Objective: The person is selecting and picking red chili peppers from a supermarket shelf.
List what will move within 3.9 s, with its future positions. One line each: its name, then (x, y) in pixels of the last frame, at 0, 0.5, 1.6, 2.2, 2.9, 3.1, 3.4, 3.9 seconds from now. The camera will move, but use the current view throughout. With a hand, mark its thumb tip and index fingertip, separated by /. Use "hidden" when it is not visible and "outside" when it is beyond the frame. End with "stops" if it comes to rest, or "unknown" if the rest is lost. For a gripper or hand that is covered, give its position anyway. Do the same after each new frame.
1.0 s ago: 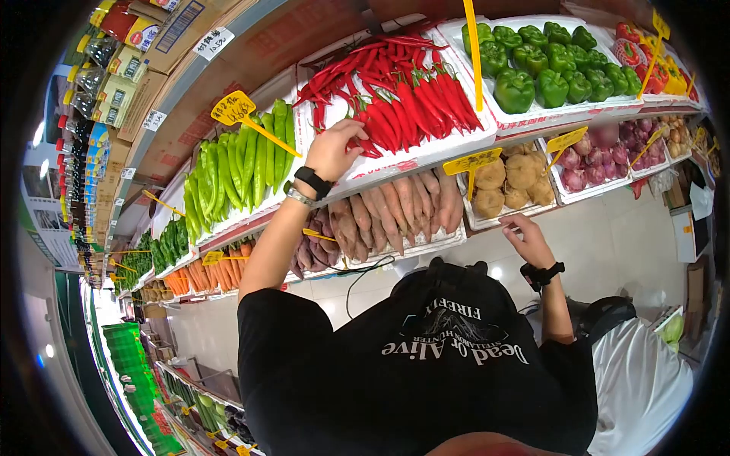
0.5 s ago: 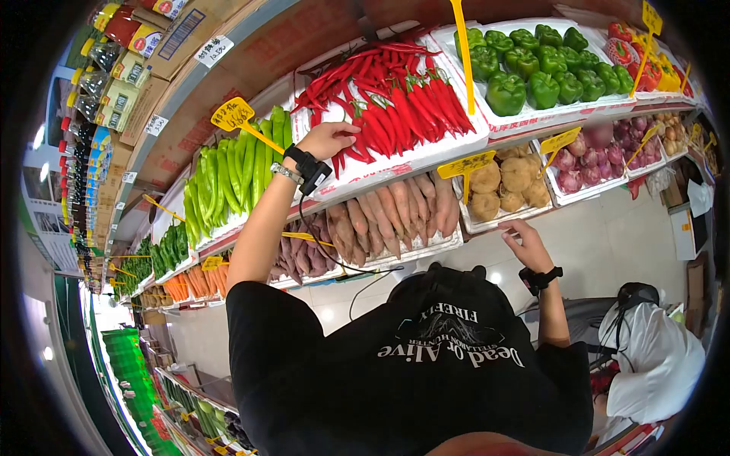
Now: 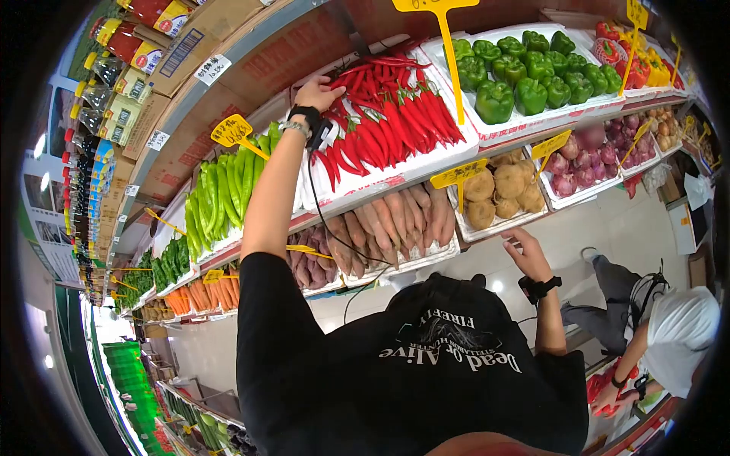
red chili pepper: hidden (350, 79) (290, 132) (332, 159) hidden hidden hidden hidden
red chili pepper: hidden hidden hidden hidden hidden hidden (396, 60) (380, 60)
left hand: (343, 88)/(327, 82) (355, 74)/(348, 69) (302, 141)/(301, 146) (342, 164)/(330, 157) (366, 78)/(360, 64) (381, 66)/(389, 53) (381, 65)/(388, 60) (368, 65)/(378, 59)
right hand: (506, 245)/(504, 235) (519, 260)/(519, 251) (509, 253)/(508, 244) (492, 247)/(491, 239) (510, 244)/(509, 236) (519, 249)/(519, 240) (535, 267)/(537, 260) (530, 262)/(531, 253)

